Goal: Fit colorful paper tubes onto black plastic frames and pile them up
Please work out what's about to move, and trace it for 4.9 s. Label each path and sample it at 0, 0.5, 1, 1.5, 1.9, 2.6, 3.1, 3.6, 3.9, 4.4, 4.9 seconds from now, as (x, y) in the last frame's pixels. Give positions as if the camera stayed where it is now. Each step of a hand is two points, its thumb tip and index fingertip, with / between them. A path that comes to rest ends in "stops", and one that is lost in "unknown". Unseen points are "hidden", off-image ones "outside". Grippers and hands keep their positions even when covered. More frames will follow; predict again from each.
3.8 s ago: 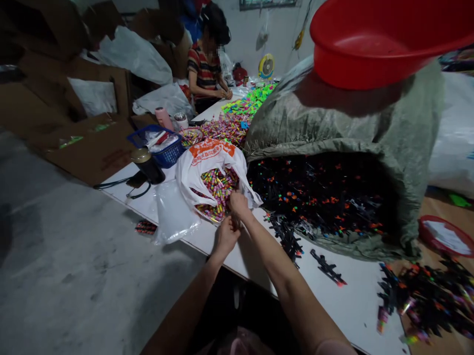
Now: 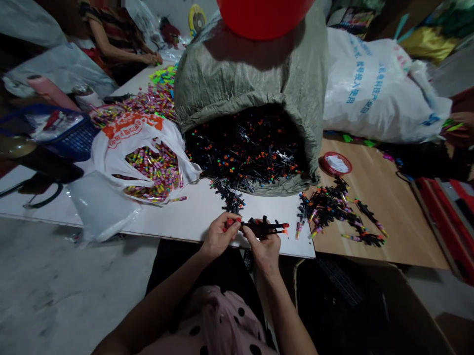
first handful of colorful paper tubes: (233, 222) (231, 227) (234, 229) (242, 230) (230, 222) (236, 236) (231, 231) (232, 220) (206, 218) (221, 213) (227, 215)
black toy gun frame with orange tip: (265, 228) (263, 231) (266, 229) (272, 222) (266, 220) (263, 221) (255, 220) (264, 209) hidden hidden hidden
black frame pair with green and orange tips: hidden hidden hidden hidden hidden hidden hidden hidden (249, 184) (243, 200) (257, 216)
left hand: (240, 222)/(239, 219) (240, 226)/(239, 225) (239, 229)/(240, 227) (248, 228)/(250, 228) (240, 222)/(240, 219) (238, 232)/(243, 226) (236, 229)/(239, 229) (234, 219)/(234, 215) (214, 201)/(213, 203) (230, 209)/(231, 207) (235, 213)/(235, 210)
right hand: (244, 225)/(246, 224) (244, 227)/(244, 229) (245, 230)/(247, 232) (252, 222)/(255, 226) (247, 221)/(248, 220) (245, 225)/(246, 225) (239, 224)/(242, 226) (260, 213)/(263, 215) (257, 188)/(258, 179) (240, 208)/(241, 209) (239, 214)/(239, 212)

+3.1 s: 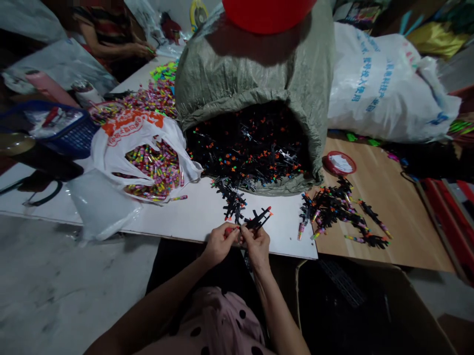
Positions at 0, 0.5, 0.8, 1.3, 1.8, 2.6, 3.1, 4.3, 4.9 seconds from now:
first handful of colorful paper tubes: (233, 232) (233, 220) (207, 218) (222, 213) (228, 215) (209, 222) hidden (232, 212) hidden
black toy gun frame with orange tip: (257, 221) (266, 210) hidden hidden hidden hidden hidden hidden hidden
black frame pair with green and orange tips: hidden hidden (251, 183) (245, 201) (259, 217) (322, 194) hidden hidden hidden
black frame pair with blue and orange tips: hidden hidden hidden hidden hidden hidden (239, 198) (257, 217) (311, 200)
left hand: (237, 230)/(240, 229) (235, 219)/(235, 216) (215, 201)/(214, 202) (231, 210)/(232, 207) (236, 213)/(237, 210) (218, 210)/(214, 200) unknown
right hand: (241, 225)/(243, 226) (262, 213)/(264, 216) (259, 188)/(259, 178) (242, 208)/(243, 209) (240, 215)/(241, 213) (284, 198)/(292, 194) (251, 196)/(251, 191) (237, 214)/(236, 211) (292, 205)/(299, 205)

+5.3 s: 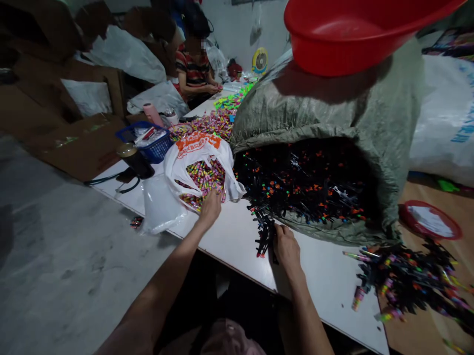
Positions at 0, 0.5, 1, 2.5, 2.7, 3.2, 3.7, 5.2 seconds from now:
second handful of colorful paper tubes: (218, 192) (224, 208) (257, 231) (258, 251) (264, 249) (269, 263) (243, 253) (264, 246)
black frame pair with blue and orange tips: (273, 229) (301, 234) (300, 241) (320, 271) (296, 262) (308, 270) (406, 263) hidden
black frame pair with orange tips: hidden hidden hidden hidden hidden hidden (267, 239) (319, 264)
left hand: (221, 198)/(223, 198) (226, 211)/(228, 209) (263, 225)/(256, 236) (266, 248)/(266, 240) (275, 250)/(273, 244) (277, 265)/(276, 259) (253, 245)/(250, 228) (269, 252)/(270, 245)
right hand: (276, 234)/(270, 223) (298, 241)/(296, 237) (290, 247)/(291, 254) (299, 261)/(300, 262) (278, 257)/(277, 252) (281, 262)/(279, 265) (313, 250)/(321, 243) (296, 260)/(288, 255)

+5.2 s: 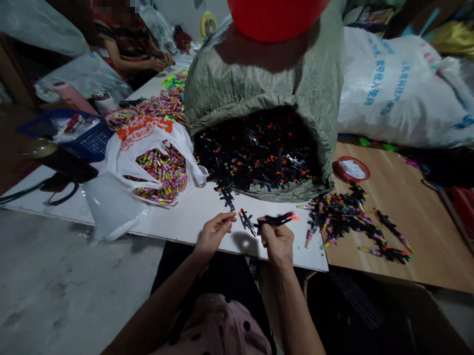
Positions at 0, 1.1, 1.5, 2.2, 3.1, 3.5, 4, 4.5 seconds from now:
black frame pair with orange tips: (276, 221) (315, 209) hidden hidden hidden hidden hidden hidden
third handful of colorful paper tubes: hidden hidden (174, 179) (184, 191) (213, 215) (207, 216) (215, 212) (219, 216)
black frame pair with orange tips: hidden hidden hidden hidden (228, 196) (230, 198) (243, 203) (257, 210)
left hand: (233, 223)/(236, 217) (201, 205)/(205, 194) (186, 184)/(178, 176) (192, 193)/(190, 183) (222, 212)/(216, 205) (218, 211)/(214, 208) (230, 212)/(228, 209) (235, 216)/(233, 214)
right hand: (257, 223)/(251, 221) (296, 216)/(305, 212) (240, 227)/(243, 216) (241, 226)/(245, 217) (228, 208)/(230, 200) (233, 206)/(234, 199) (235, 211)/(238, 213) (240, 216)/(246, 214)

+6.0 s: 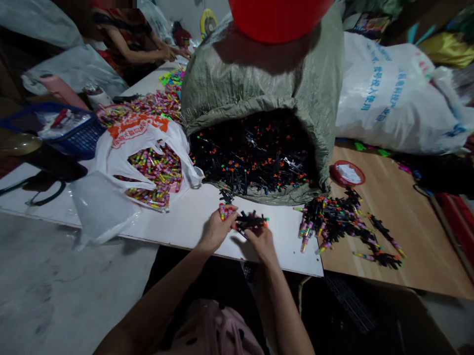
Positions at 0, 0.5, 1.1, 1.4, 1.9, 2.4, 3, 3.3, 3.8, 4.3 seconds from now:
third handful of colorful paper tubes: (226, 211) (223, 222) (226, 232) (217, 223) (219, 224) (219, 223) (225, 235) (233, 234) (233, 234) (213, 219)
black frame pair with green and orange tips: (252, 221) (259, 230) (277, 220) (321, 207) hidden hidden hidden hidden hidden hidden
black frame pair with green and orange tips: (226, 196) (226, 196) (226, 196) (228, 200) (246, 219) (251, 226) (251, 237) (253, 237) (246, 233) (330, 208)
left hand: (238, 212)/(235, 210) (234, 225)/(233, 218) (231, 230)/(231, 222) (223, 220)/(221, 217) (228, 223)/(228, 217) (227, 223)/(228, 222) (230, 234)/(235, 227) (230, 243)/(236, 228) (230, 242)/(233, 224) (220, 218)/(220, 218)
right hand: (247, 223)/(250, 215) (243, 228)/(243, 229) (271, 222)/(270, 225) (230, 208)/(231, 198) (233, 222)/(233, 224) (233, 226)/(232, 226) (235, 233)/(235, 234) (238, 235)/(236, 234) (230, 235)/(229, 232) (278, 194)/(285, 190)

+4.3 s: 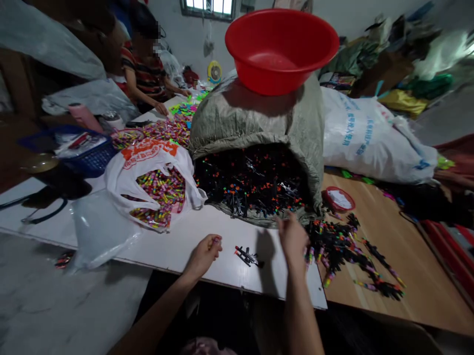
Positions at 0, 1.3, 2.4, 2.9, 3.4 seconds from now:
third handful of colorful paper tubes: (216, 242) (232, 249) hidden hidden hidden
black toy gun frame: hidden (244, 221) (244, 221) (254, 230) (263, 238)
left hand: (223, 240)/(222, 241) (235, 251)/(238, 242) (183, 213)/(184, 199) (177, 205)/(184, 199) (185, 205)/(192, 204)
right hand: (277, 217)/(283, 213) (244, 247)/(243, 251) (259, 222)/(261, 215) unknown

